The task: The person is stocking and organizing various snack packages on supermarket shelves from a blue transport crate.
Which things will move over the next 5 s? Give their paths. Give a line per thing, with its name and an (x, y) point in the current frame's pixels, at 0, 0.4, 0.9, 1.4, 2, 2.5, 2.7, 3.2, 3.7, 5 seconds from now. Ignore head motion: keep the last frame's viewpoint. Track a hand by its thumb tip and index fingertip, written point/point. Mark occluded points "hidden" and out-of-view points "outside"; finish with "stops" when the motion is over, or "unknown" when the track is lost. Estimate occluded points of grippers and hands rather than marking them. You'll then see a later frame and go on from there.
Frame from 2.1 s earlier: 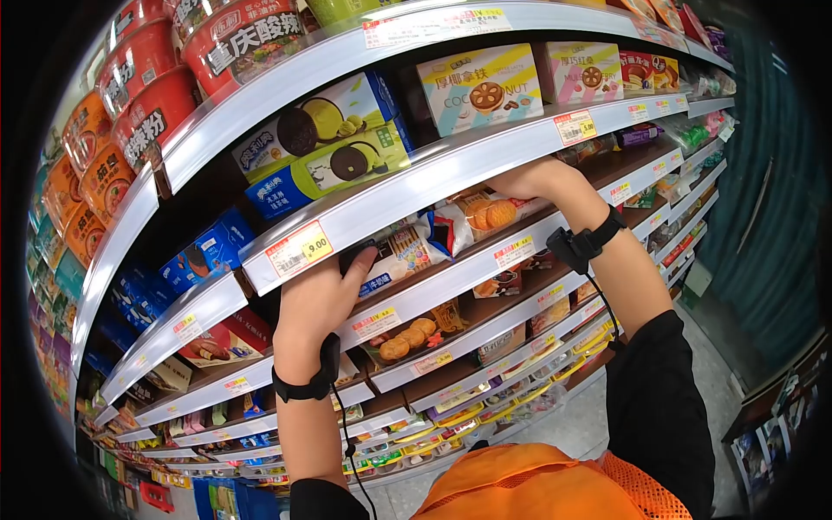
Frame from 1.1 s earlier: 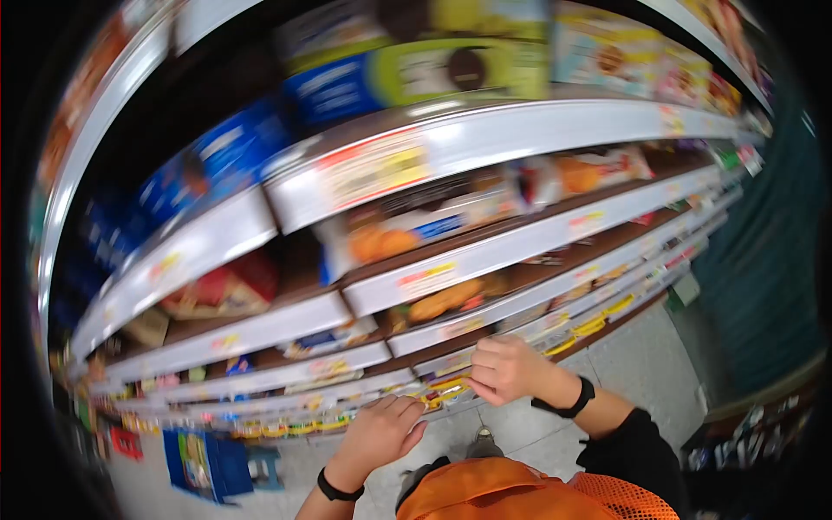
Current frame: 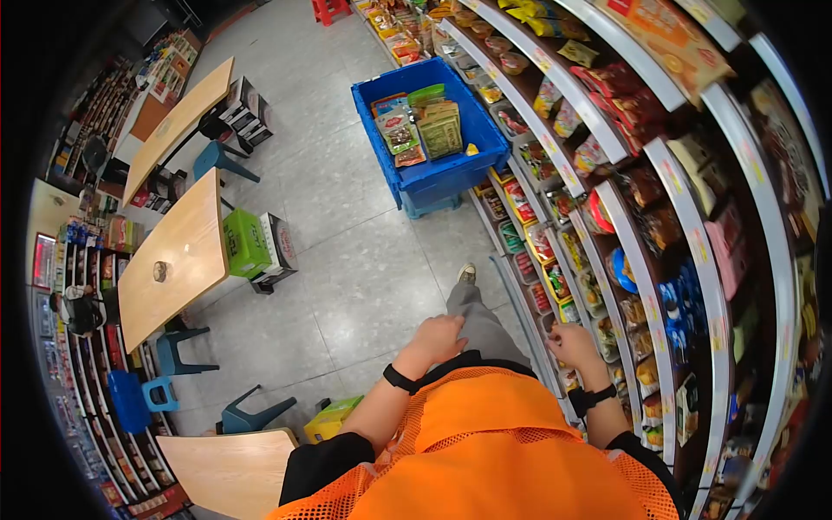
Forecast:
purple cookie packet: hidden (478, 155) (478, 155) (478, 155) (474, 151) (463, 131) (463, 105) (476, 64) (577, 323) outside
clear biscuit sleeve with yellow ends: (472, 151) (472, 151) (472, 151) (463, 144) (459, 148) (450, 135) (440, 117) hidden hidden outside
left hand: (464, 338)/(458, 324) (420, 239)/(415, 227) (450, 137)/(451, 127) (466, 146)/(472, 143) (463, 148)/(465, 148) (446, 129)/(444, 126) (430, 112)/(431, 109) (488, 101)/(500, 100) (577, 332)/(581, 336) outside
right hand: (548, 340)/(556, 337) (503, 210)/(508, 205) (515, 175)/(521, 175) (475, 136)/(475, 134) (474, 153)/(478, 157) (475, 138)/(473, 136) (475, 107)/(475, 107) (517, 85)/(517, 77) (595, 393)/(602, 390) outside

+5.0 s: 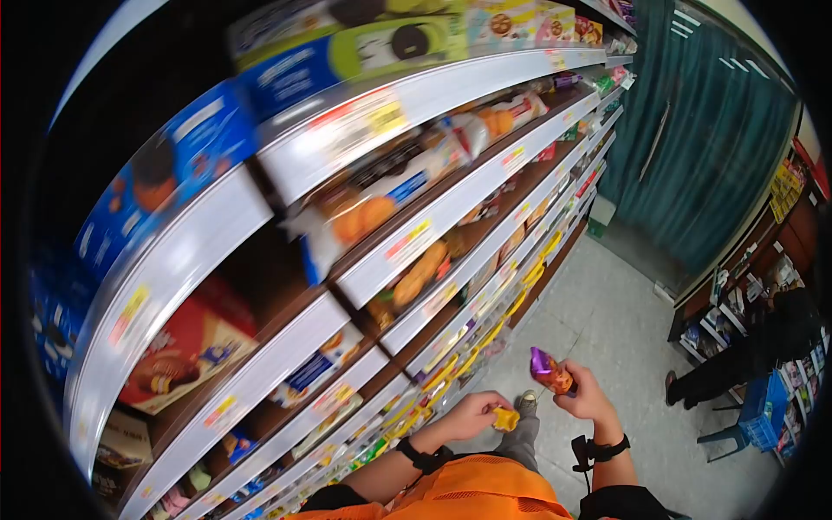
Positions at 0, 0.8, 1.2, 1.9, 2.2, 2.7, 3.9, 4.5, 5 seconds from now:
purple cookie packet: (551, 372) (586, 85) (564, 91) (579, 83) (579, 83) (579, 83) (579, 83) hidden hidden
clear biscuit sleeve with yellow ends: (504, 419) (575, 290) (580, 262) (604, 181) (611, 171) (604, 162) (546, 97) hidden hidden
left hand: (493, 414)/(507, 407) (549, 304)/(550, 291) (540, 272)/(537, 257) (572, 186)/(575, 188) (603, 167)/(591, 156) (612, 183)/(579, 150) (574, 272)/(564, 263) (478, 492)/(459, 488) outside
right hand: (553, 391)/(554, 370) (591, 96)/(592, 79) (578, 91)/(568, 76) (628, 195)/(597, 164) (616, 176)/(606, 151) (618, 161)/(602, 125) (565, 107)/(562, 82) (488, 423)/(481, 417) outside

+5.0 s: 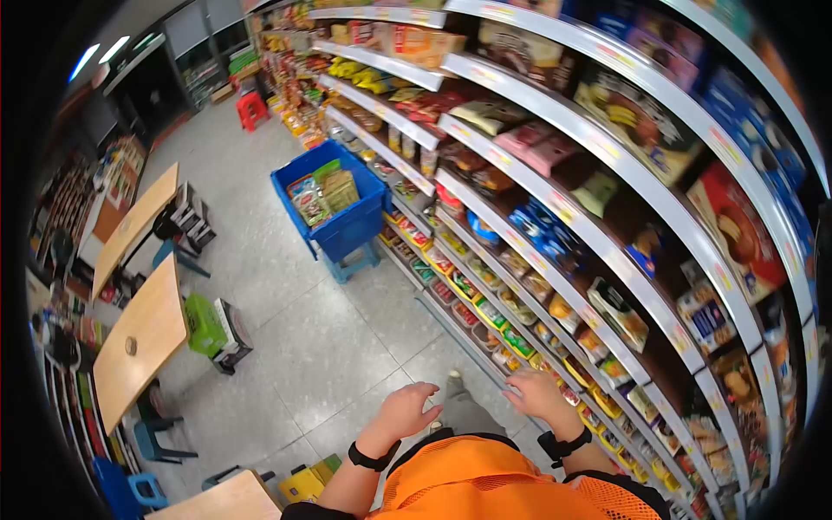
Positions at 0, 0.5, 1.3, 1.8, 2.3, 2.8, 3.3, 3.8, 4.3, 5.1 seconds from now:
green and tan sunflower seed bag: (342, 195) (342, 195) (342, 195) (342, 195) (344, 192) (320, 169) (260, 95) (262, 89) (299, 71) (319, 56)
left hand: (440, 410)/(436, 394) (312, 325)/(307, 316) (215, 252)/(214, 248) (225, 196)/(227, 193) (240, 156)/(245, 156) (250, 136)/(256, 135) (250, 112)/(256, 99) (254, 94)/(258, 93) (293, 69)/(299, 70) (312, 54)/(319, 55)
right hand: (506, 395)/(509, 387) (355, 269)/(360, 263) (275, 211)/(276, 202) (308, 188)/(317, 195) (330, 199)/(332, 204) (325, 166)/(323, 173) (260, 95)/(258, 99) (264, 83)/(270, 81) (297, 75)/(304, 75) (312, 59)/(323, 59)

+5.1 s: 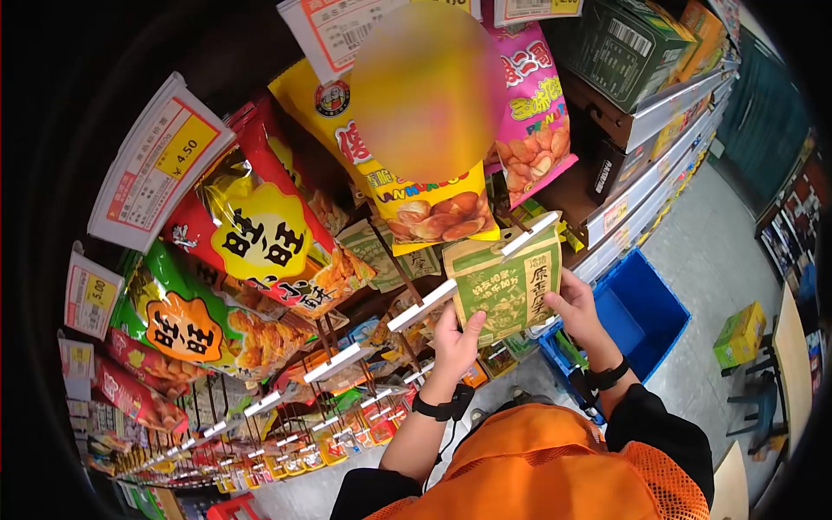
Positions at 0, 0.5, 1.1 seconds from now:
green and tan sunflower seed bag: (507, 283) (515, 284) (460, 247)
left hand: (482, 308)/(475, 291) (492, 309)/(490, 296) (461, 288)/(451, 277)
right hand: (545, 292)/(540, 265) (559, 291)/(563, 265) (631, 318)/(633, 317)

